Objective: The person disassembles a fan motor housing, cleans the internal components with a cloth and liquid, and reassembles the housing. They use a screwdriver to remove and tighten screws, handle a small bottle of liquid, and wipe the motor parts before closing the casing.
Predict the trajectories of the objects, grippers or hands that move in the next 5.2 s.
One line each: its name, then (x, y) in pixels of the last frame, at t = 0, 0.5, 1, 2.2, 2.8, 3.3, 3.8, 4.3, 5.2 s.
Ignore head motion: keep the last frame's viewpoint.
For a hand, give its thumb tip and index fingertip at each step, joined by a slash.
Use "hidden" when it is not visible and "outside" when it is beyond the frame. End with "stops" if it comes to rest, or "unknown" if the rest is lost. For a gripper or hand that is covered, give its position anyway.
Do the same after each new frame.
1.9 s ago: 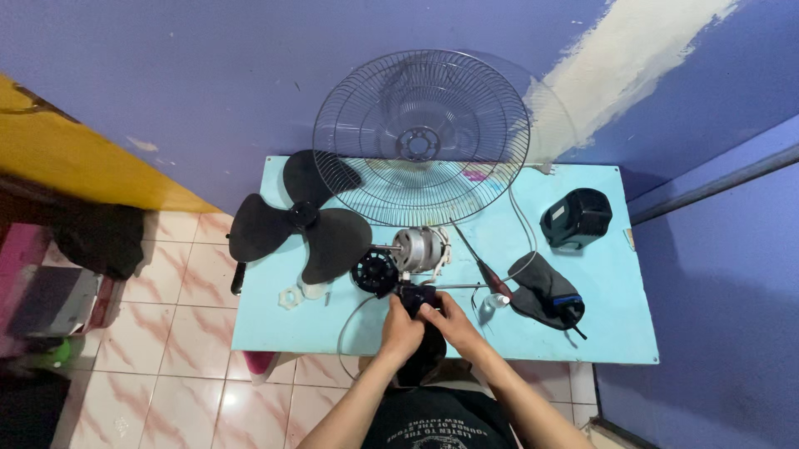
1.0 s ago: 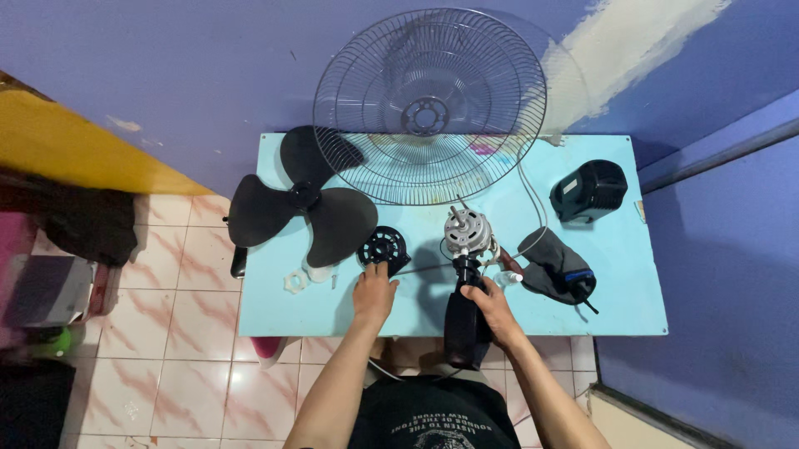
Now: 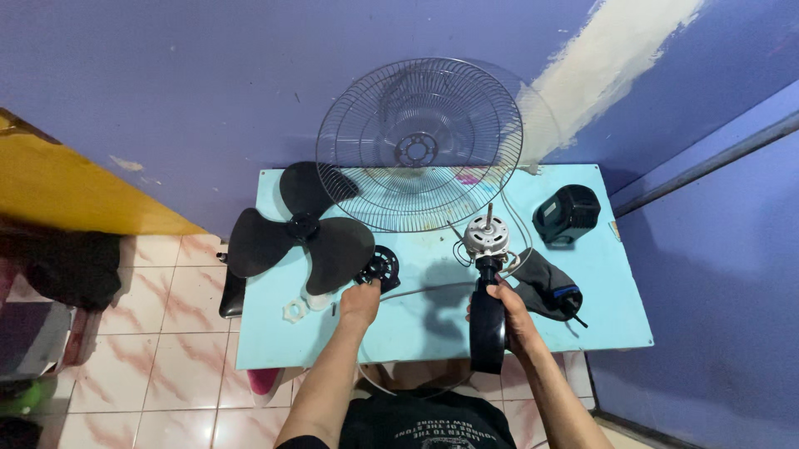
silver fan motor: (486, 237) (486, 237) (489, 237) (485, 236) (481, 239) (479, 244) (480, 242) (474, 239) (470, 241)
round black perforated motor cover: (377, 268) (379, 249) (382, 268) (375, 261) stops
left hand: (369, 292)/(372, 287) (382, 276)/(379, 264) (378, 296)/(372, 280) (432, 271)/(430, 242) (407, 258)/(406, 257) (418, 253)/(418, 251) (423, 240)/(418, 244) (419, 234)/(427, 239) (407, 228)/(410, 230)

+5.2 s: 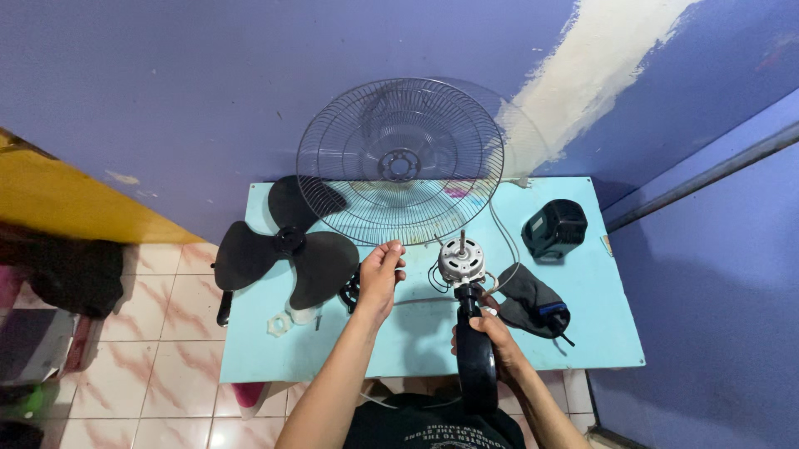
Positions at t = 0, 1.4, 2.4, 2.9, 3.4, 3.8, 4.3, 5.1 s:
silver fan motor: (461, 261) (432, 266) (428, 256) (427, 266) (427, 277) (434, 278) (435, 283) (433, 277)
black fan neck housing: (476, 354) (451, 348) (449, 302) (440, 258) (434, 241) (455, 244) (445, 252) (409, 236)
left hand: (397, 246)/(401, 248) (390, 260)/(387, 263) (428, 276)/(431, 284) (407, 235)/(429, 251) (396, 220)/(427, 241) (428, 234)/(440, 248) (430, 284)/(416, 238) (423, 255)/(399, 232)
right hand: (475, 320)/(461, 320) (435, 325)/(454, 309) (440, 264)/(432, 287) (468, 234)/(439, 261) (474, 275)/(445, 244) (450, 273)/(464, 246) (444, 277)/(450, 252) (444, 257)/(447, 240)

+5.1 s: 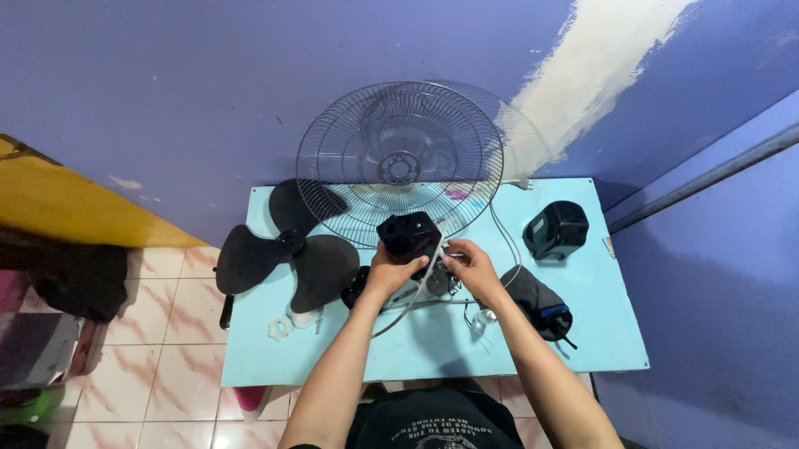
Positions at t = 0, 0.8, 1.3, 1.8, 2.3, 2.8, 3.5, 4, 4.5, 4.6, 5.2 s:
silver fan motor: (434, 279) (440, 270) (442, 275) (444, 273) (440, 265) (434, 248) (446, 263) (445, 265) (445, 269) (444, 271) (446, 281)
black fan neck housing: (409, 239) (393, 256) (411, 254) (407, 256) (384, 267) (378, 250) (383, 257) (381, 260) (377, 265) (376, 267) (375, 284)
screwdriver with dark red handle: (476, 280) (476, 280) (476, 280) (480, 284) (513, 267) (531, 265) (490, 249) (460, 248) (456, 283) (454, 288) (439, 321)
left hand: (424, 258)/(400, 235) (399, 265)/(374, 258) (415, 267)/(393, 229) (411, 274)/(390, 235) (386, 271)/(355, 253) (363, 256)/(346, 252) (367, 260)/(354, 257) (363, 264)/(351, 263) (357, 268)/(351, 268) (355, 269)/(352, 269) (357, 281)/(350, 276)
right hand: (445, 259)/(447, 243) (412, 286)/(400, 297) (491, 271)/(494, 267) (484, 300)/(492, 290) (523, 282)/(527, 284) (551, 286)/(556, 277) (480, 276)/(483, 259) (471, 272)/(479, 272) (465, 303)/(474, 307) (462, 307)/(472, 312) (448, 332)/(456, 338)

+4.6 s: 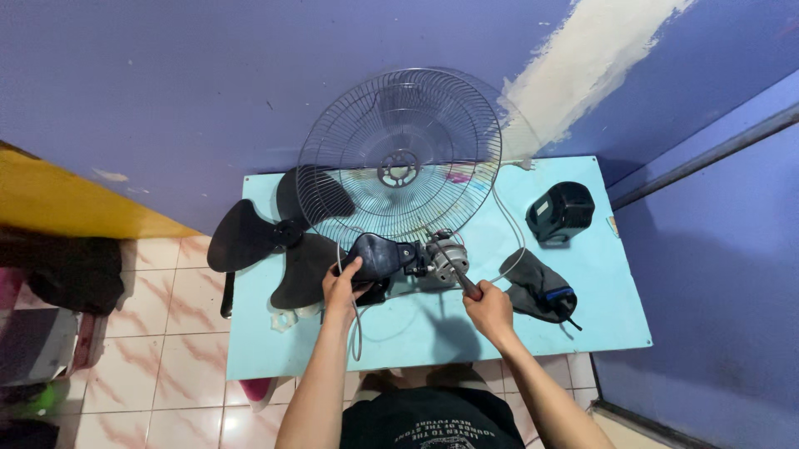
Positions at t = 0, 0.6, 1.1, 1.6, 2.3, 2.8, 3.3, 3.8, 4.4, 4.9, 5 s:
silver fan motor: (447, 258) (449, 268) (445, 272) stops
black fan neck housing: (378, 257) (378, 274) (373, 277) (369, 275) (382, 273) (379, 282) stops
screwdriver with dark red handle: (459, 276) (452, 306) (455, 293) (457, 315) (468, 321) (451, 330) (448, 331) (439, 334) (445, 328) (436, 324) (436, 324)
left hand: (358, 260)/(354, 259) (360, 271)/(352, 266) (358, 279)/(329, 266) (377, 293)/(367, 270) (370, 293)/(364, 251) (372, 306)/(363, 257) stops
right hand: (466, 293)/(476, 299) (452, 319)/(461, 325) (466, 321)/(474, 309) (465, 316)/(478, 309) (477, 325)/(490, 322) (457, 333)/(470, 330) (452, 333)/(465, 334) (435, 335)/(453, 328) (450, 356)/(435, 334) (439, 335)/(440, 322) (432, 334)/(439, 320)

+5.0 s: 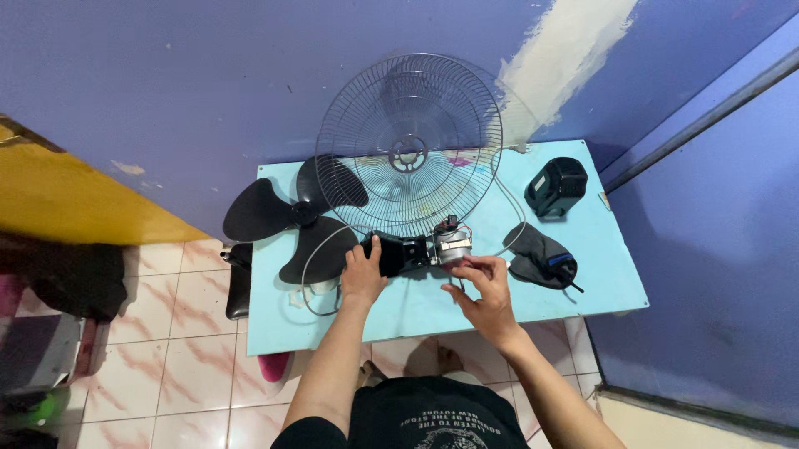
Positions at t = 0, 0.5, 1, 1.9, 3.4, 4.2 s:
right hand: (451, 283)/(457, 268) (449, 277)/(454, 263) (451, 278)/(452, 260) (448, 271)/(454, 257) (459, 272)/(461, 252) (442, 272)/(434, 257)

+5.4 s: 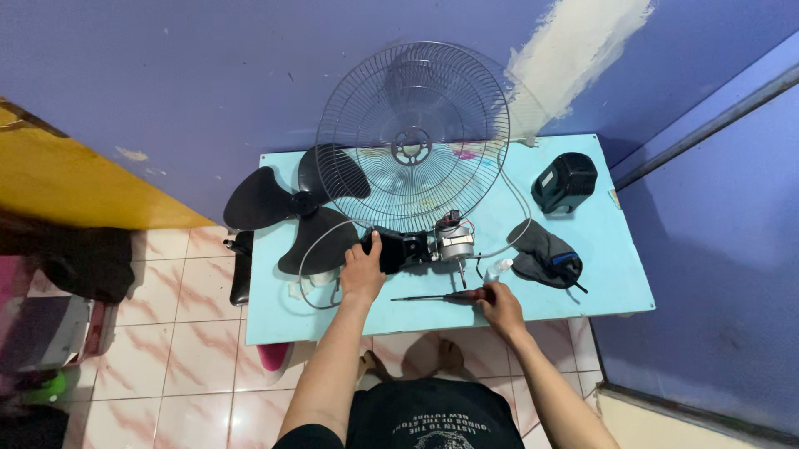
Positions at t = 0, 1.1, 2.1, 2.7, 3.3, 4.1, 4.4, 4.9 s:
left hand: (383, 276)/(376, 232) (387, 279)/(380, 234) (387, 280)/(370, 240) (395, 261)/(405, 231) (391, 262)/(395, 238) (382, 258)/(385, 234) (380, 263)/(381, 234) (389, 265)/(381, 231)
right hand: (480, 301)/(486, 286) (425, 261)/(422, 269) (438, 273)/(438, 276) (457, 275)/(471, 276) (454, 273)/(468, 273) (455, 275)/(470, 278) (458, 273)/(471, 276) (463, 275)/(476, 282)

